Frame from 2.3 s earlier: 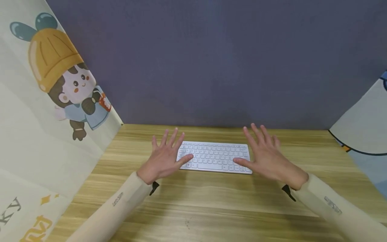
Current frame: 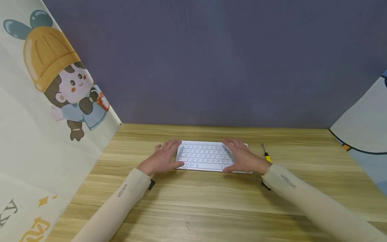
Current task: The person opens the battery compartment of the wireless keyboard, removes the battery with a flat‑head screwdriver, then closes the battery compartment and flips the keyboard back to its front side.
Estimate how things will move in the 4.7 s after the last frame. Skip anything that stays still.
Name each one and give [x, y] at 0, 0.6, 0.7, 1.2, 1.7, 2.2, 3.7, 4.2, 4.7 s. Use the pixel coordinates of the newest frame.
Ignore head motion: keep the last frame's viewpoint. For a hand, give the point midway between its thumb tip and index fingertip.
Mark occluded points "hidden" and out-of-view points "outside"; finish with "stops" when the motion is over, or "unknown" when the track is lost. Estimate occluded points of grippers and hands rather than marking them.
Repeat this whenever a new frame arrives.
white wireless keyboard: [213, 157] [213, 157] [213, 157] [213, 157] [213, 156] [212, 153] [200, 143] stops
left hand: [183, 153] [181, 156] [181, 157] [180, 157] [180, 157] [179, 151] [175, 126] [177, 122] [182, 120]
right hand: [224, 157] [218, 158] [217, 158] [214, 158] [213, 157] [215, 155] [205, 146] [202, 144] [199, 141]

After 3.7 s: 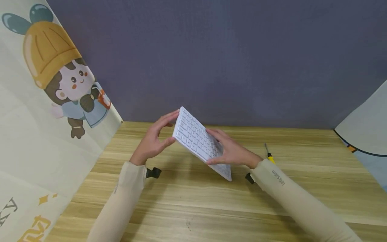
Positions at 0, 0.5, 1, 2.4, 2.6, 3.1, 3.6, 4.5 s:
left hand: [178, 125] [181, 122] [186, 120] [200, 118] [200, 118] [199, 119] [202, 120] [209, 126]
right hand: [208, 146] [204, 143] [202, 141] [204, 130] [205, 128] [207, 125] [211, 120] [220, 114]

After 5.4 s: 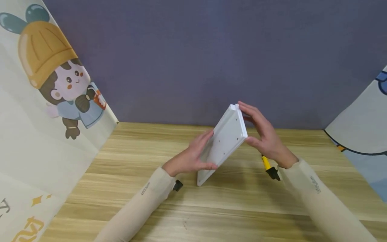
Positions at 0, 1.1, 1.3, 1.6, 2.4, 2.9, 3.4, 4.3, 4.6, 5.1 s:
white wireless keyboard: [220, 144] [218, 151] [216, 152] [213, 153] [208, 158] stops
left hand: [216, 149] [203, 159] [201, 160] [198, 159] [197, 160] [196, 160] [197, 161] [189, 160] [186, 158] [181, 159]
right hand: [244, 120] [252, 139] [253, 142] [252, 146] [245, 159] [241, 162] [240, 163] [234, 152] [230, 148] [227, 148]

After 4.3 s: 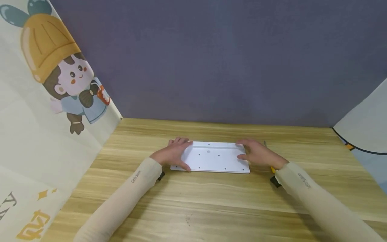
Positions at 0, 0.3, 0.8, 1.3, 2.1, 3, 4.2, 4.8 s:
left hand: [193, 157] [190, 156] [185, 156] [184, 156] unknown
right hand: [239, 150] [234, 145] [232, 145] [232, 146] [232, 146] [232, 144] [236, 137] [236, 137]

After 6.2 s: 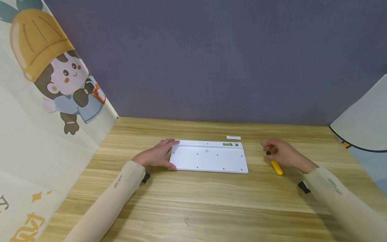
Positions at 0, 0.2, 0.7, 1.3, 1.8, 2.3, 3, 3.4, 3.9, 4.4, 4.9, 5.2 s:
yellow-handled screwdriver: [272, 159] [271, 159] [267, 153] [264, 141] [257, 135] [250, 133] [243, 134] [241, 134] [243, 134] [248, 135] stops
right hand: [267, 154] [271, 159] [273, 157] [271, 142] [266, 132] [257, 130] [250, 129] [246, 130] [250, 131] [259, 132] [262, 131] [262, 131]

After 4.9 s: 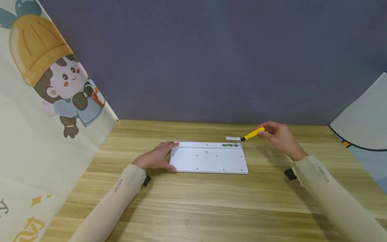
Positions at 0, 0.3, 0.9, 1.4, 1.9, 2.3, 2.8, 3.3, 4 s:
yellow-handled screwdriver: [249, 136] [249, 136] [251, 135] [251, 136] [252, 136] [260, 137] [262, 149] [261, 155] [264, 156]
right hand: [261, 132] [261, 131] [262, 131] [263, 132] [266, 133] [274, 140] [272, 156] [266, 160] [268, 159]

